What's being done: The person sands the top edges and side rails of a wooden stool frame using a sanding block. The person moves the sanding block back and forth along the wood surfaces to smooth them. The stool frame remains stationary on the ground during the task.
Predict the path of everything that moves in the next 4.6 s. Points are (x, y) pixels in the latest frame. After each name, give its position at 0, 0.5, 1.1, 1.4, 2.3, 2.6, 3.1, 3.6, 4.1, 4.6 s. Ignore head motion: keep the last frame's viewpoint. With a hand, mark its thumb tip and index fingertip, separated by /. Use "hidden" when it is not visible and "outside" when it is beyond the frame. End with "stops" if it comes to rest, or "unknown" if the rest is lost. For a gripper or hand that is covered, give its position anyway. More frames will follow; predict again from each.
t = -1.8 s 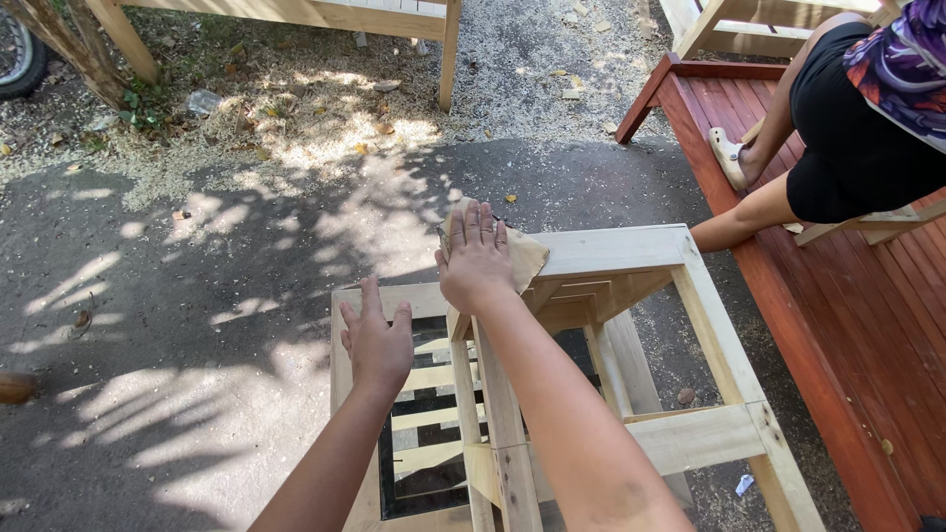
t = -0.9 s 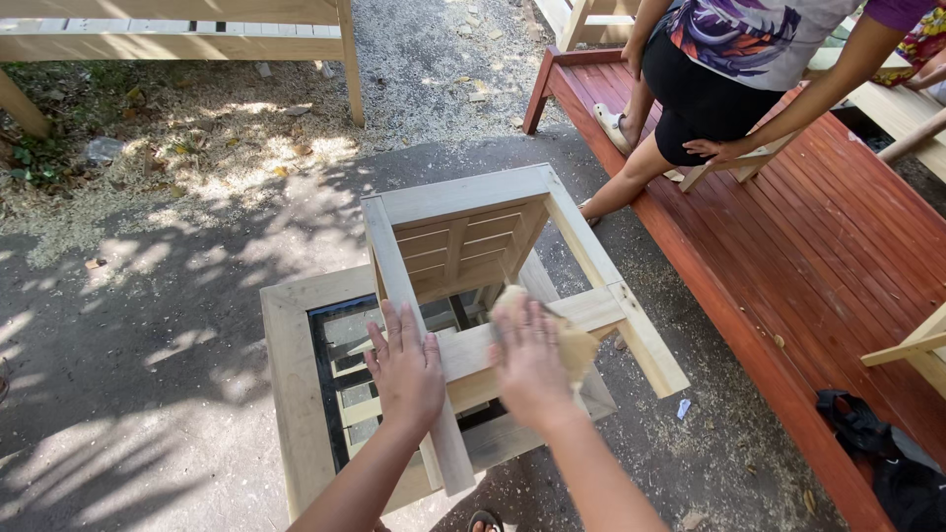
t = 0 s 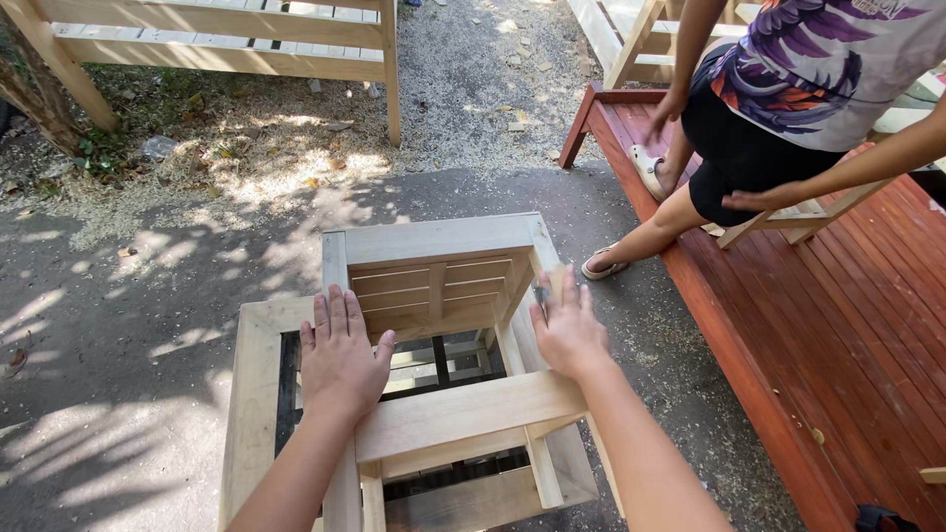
tan sandpaper sheet: (559, 296) (597, 363) (559, 301) (542, 272) (568, 333) (543, 286) (544, 284) (544, 273) (544, 273) (545, 292)
left hand: (388, 331)/(342, 290) (370, 313)/(342, 269) (369, 291)/(347, 255) (388, 297)/(362, 255) (385, 293)/(359, 249) (384, 287)/(357, 245) (383, 286)/(358, 243) (385, 283)/(359, 241) (387, 282)/(359, 240) (338, 350)/(301, 287)
right hand: (531, 303)/(546, 267) (570, 384)/(578, 334) (542, 334)/(549, 284) (521, 295)/(532, 253) (535, 353)/(539, 306) (526, 325)/(531, 285) (525, 317)/(530, 283) (528, 308)/(530, 274) (530, 304)/(528, 271) (531, 323)/(532, 291)

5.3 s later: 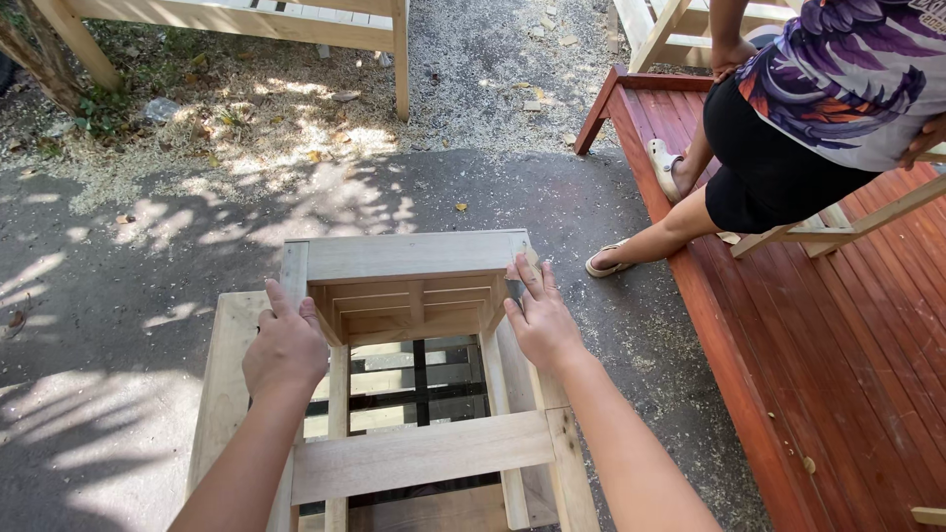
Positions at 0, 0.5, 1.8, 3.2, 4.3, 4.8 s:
tan sandpaper sheet: (528, 272) (533, 301) (526, 286) (547, 354) (559, 359) (553, 366)
left hand: (305, 299)/(266, 283) (302, 302)/(269, 284) (299, 296)/(272, 286) (302, 293)/(276, 289) (304, 290)/(282, 298) (304, 291)/(281, 297)
right hand: (507, 305)/(514, 290) (520, 331)/(519, 293) (516, 314)/(512, 290) (532, 391)/(528, 367) (533, 396)/(532, 366) (540, 405)/(532, 371)

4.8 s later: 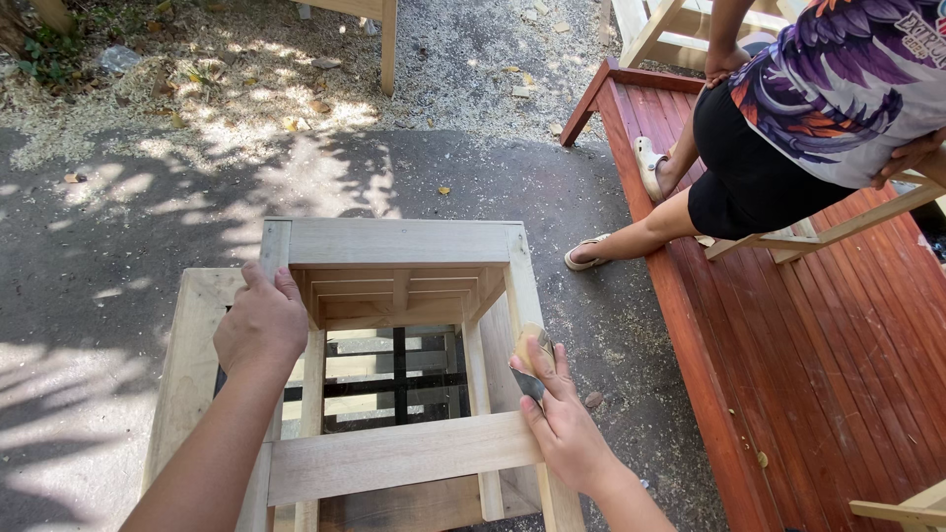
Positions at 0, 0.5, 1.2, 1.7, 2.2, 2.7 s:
tan sandpaper sheet: (535, 361) (519, 261) (511, 253) (516, 263) (541, 376) (517, 259)
right hand: (521, 399)/(514, 365) (493, 286)/(515, 244) (489, 274)/(508, 232) (493, 286)/(504, 247) (515, 424)/(530, 363) (495, 280)/(511, 240)

